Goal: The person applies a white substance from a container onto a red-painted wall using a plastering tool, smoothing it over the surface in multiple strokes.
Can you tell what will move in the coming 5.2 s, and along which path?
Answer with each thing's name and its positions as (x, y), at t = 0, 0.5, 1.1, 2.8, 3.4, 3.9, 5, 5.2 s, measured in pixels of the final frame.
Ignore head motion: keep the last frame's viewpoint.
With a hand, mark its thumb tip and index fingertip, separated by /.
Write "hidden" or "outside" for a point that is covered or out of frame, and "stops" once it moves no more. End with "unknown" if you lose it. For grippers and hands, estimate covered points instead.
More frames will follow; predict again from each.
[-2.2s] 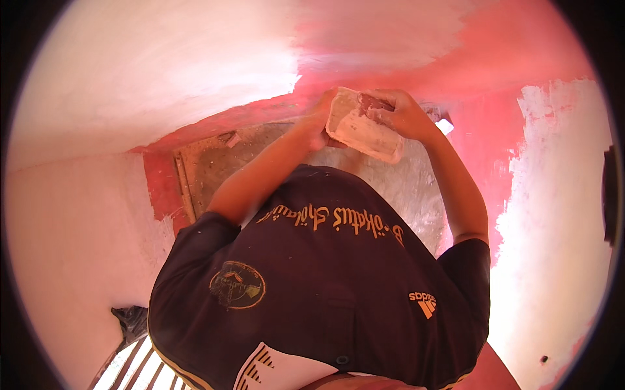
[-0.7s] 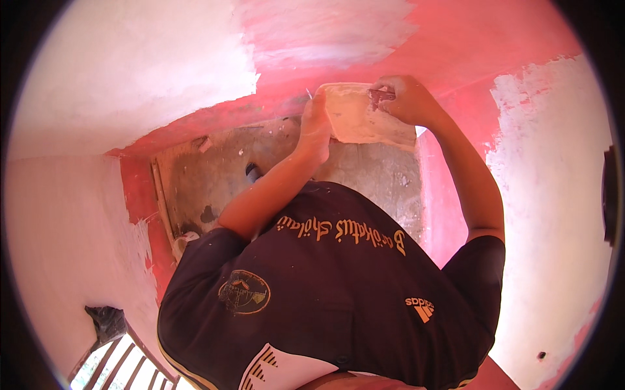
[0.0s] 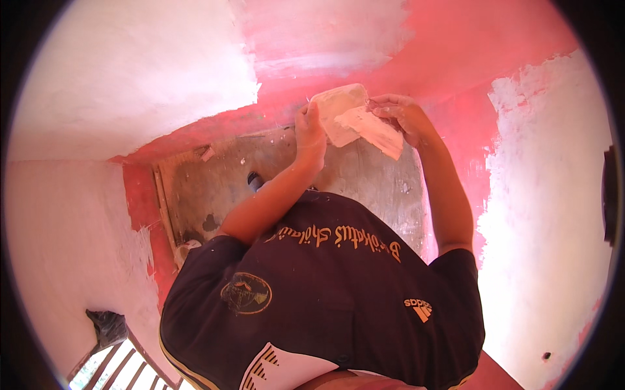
square plastic paint container: (338, 111) (304, 106) (260, 95) (192, 118) (198, 121) (194, 128) (184, 135) (181, 134)
wide paint brush: (373, 127) (357, 89) (307, 78) (304, 89) (309, 94) (342, 89) (302, 90) (248, 101)
left hand: (312, 104)/(319, 106) (267, 102)/(291, 94) (225, 88)/(249, 85) (167, 106)/(187, 104) (173, 107)/(195, 104) (168, 114)/(189, 111) (160, 125)/(177, 121) (157, 124)/(174, 121)
right hand: (377, 110)/(371, 104) (375, 80)/(369, 73) (319, 83)/(324, 72) (303, 98)/(309, 97) (302, 98)/(306, 95) (320, 97)/(325, 93) (287, 94)/(293, 92) (241, 106)/(248, 102)

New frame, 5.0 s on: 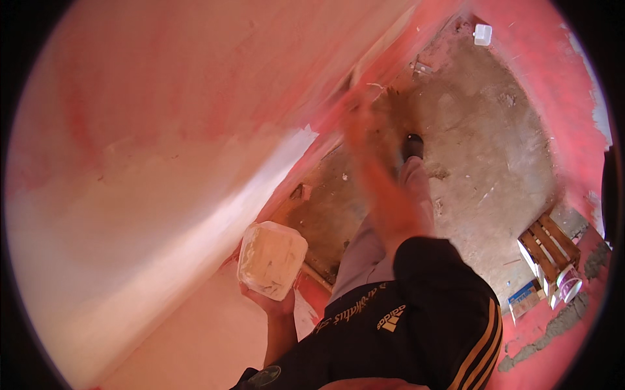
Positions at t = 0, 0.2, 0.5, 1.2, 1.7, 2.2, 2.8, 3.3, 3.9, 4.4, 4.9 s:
square plastic paint container: (271, 259) (268, 264) (267, 268) (284, 252) (294, 254) (271, 265) (249, 268) (246, 274) (244, 274) (244, 273) (240, 267)
wide paint brush: (353, 86) (305, 150) (356, 93) (412, 21) (437, 25) (409, 41) (315, 148) (305, 163) (349, 120) (375, 91) (356, 137)
left hand: (239, 276)/(251, 250) (236, 279)/(249, 256) (238, 286)/(249, 263) (248, 268)/(265, 241) (249, 276)/(269, 237) (232, 276)/(250, 242) (214, 273)/(230, 253) (212, 284)/(227, 262) (212, 285)/(226, 263) (212, 282)/(226, 260) (206, 278)/(219, 255)
right hand: (341, 105)/(344, 95) (302, 163)/(305, 150) (336, 132)/(336, 118) (414, 36)/(410, 32) (436, 35)/(431, 29) (415, 55)/(409, 51) (325, 164)/(319, 154) (312, 175)/(308, 161) (345, 136)/(345, 118) (370, 102)/(370, 94) (351, 140)/(350, 128)

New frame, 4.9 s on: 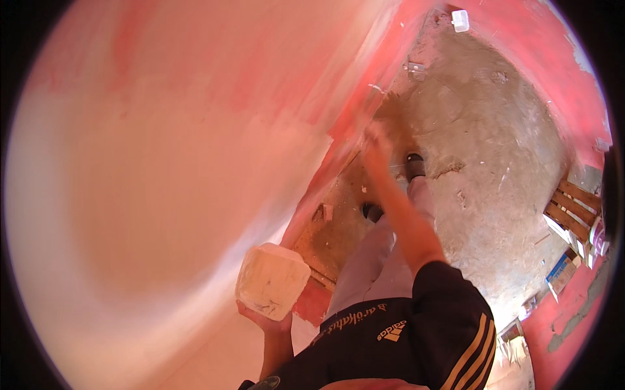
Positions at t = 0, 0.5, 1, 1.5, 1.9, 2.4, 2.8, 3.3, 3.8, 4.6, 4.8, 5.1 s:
square plastic paint container: (272, 281) (306, 264) (318, 244) (291, 272) (285, 277) (291, 267) (307, 241) (317, 232) (315, 242) (308, 260) (308, 260) (318, 252)
wide paint brush: (372, 131) outside (430, 16) (334, 175) (388, 31) (391, 96) (399, 40) (402, 56) (333, 133) (321, 171) (387, 128) (416, 40)
left hand: (235, 296)/(248, 270) (254, 285)/(276, 247) (268, 264)/(285, 225) (243, 287)/(266, 257) (248, 290)/(263, 265) (257, 282)/(264, 254) (251, 257)/(277, 221) (276, 237)/(286, 215) (261, 260)/(281, 225) (294, 272)/(272, 252) (295, 268)/(281, 245) (305, 257)/(293, 236)
right hand: (368, 135)/(365, 123) (397, 10)/(396, 7) (435, 25)/(428, 27) (344, 175)/(336, 169) (388, 45)/(387, 41) (388, 110)/(383, 101) (401, 51)/(399, 43) (405, 64)/(400, 60) (347, 144)/(343, 136) (342, 180)/(330, 170) (388, 138)/(386, 125) (420, 46)/(419, 39)

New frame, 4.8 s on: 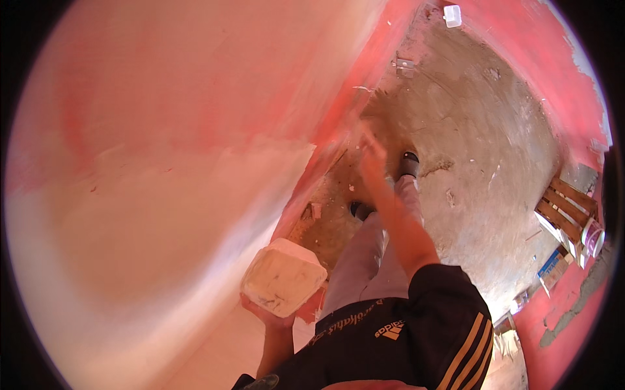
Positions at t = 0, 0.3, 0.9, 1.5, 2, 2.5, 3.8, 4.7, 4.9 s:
square plastic paint container: (283, 277) (292, 269) (338, 202) (362, 186) (368, 187) (363, 190) (314, 265) (284, 297) (288, 289)
wide paint brush: (363, 135) (393, 40) (370, 87) (359, 55) (379, 23) (399, 19) (371, 27) (305, 182) (341, 157)
left hand: (270, 287)/(259, 262) (278, 276)/(269, 254) (326, 202)/(295, 189) (346, 172)/(316, 179) (351, 178)/(325, 182) (346, 185)/(327, 182) (271, 278)/(285, 252) (246, 308)/(266, 283) (247, 299)/(264, 274)
right hand: (365, 144)/(362, 132) (397, 47)/(397, 38) (372, 95)/(368, 85) (370, 68)/(364, 62) (387, 39)/(382, 30) (403, 26)/(399, 18) (373, 37)/(371, 33) (311, 186)/(309, 179) (355, 160)/(351, 155)

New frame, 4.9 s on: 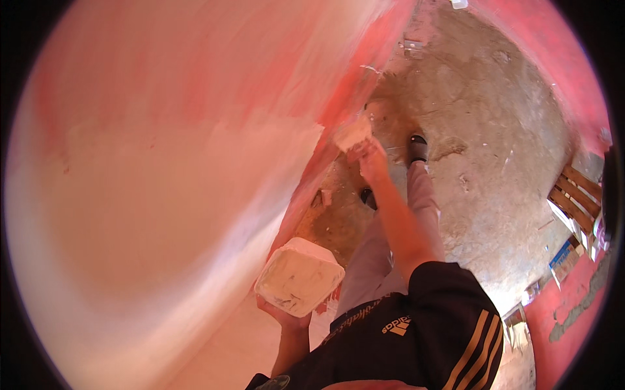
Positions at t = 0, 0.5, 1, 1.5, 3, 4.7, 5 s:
square plastic paint container: (299, 277) (323, 237) (331, 225) (318, 243) (353, 205) (307, 251) (306, 256)
wide paint brush: (353, 137) (406, 31) (330, 130) (342, 94) (333, 138) (399, 2) outside
left hand: (255, 288)/(274, 262) (297, 242)/(291, 217) (280, 231)/(298, 203) (268, 252)/(292, 223) (342, 211)/(310, 194) (257, 272)/(275, 234) (300, 262)/(279, 233)
right hand: (368, 141)/(363, 136) (398, 39)/(397, 34) (339, 137)/(334, 128) (351, 102)/(347, 96) (344, 136)/(338, 133) (401, 19)/(398, 13) outside

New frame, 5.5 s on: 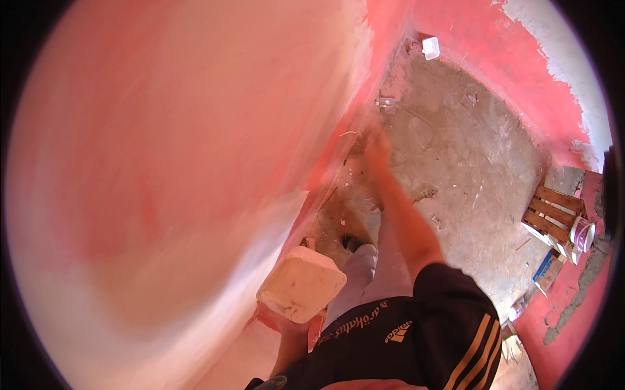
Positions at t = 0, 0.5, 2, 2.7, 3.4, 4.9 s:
square plastic paint container: (301, 284) (277, 305) (279, 316) (264, 314) (279, 297) (261, 309)
wide paint brush: (373, 132) (310, 186) (298, 196) (303, 207) (313, 165) (295, 219)
left hand: (309, 294)/(286, 269) (267, 318)/(256, 297) (254, 341)/(250, 315) (230, 336)/(239, 312) (241, 323)/(249, 296) (236, 329)/(240, 309)
right hand: (380, 127)/(372, 128) (328, 187)/(323, 177) (310, 199)/(302, 189) (317, 212)/(306, 202) (326, 179)/(320, 168) (304, 223)/(299, 211)

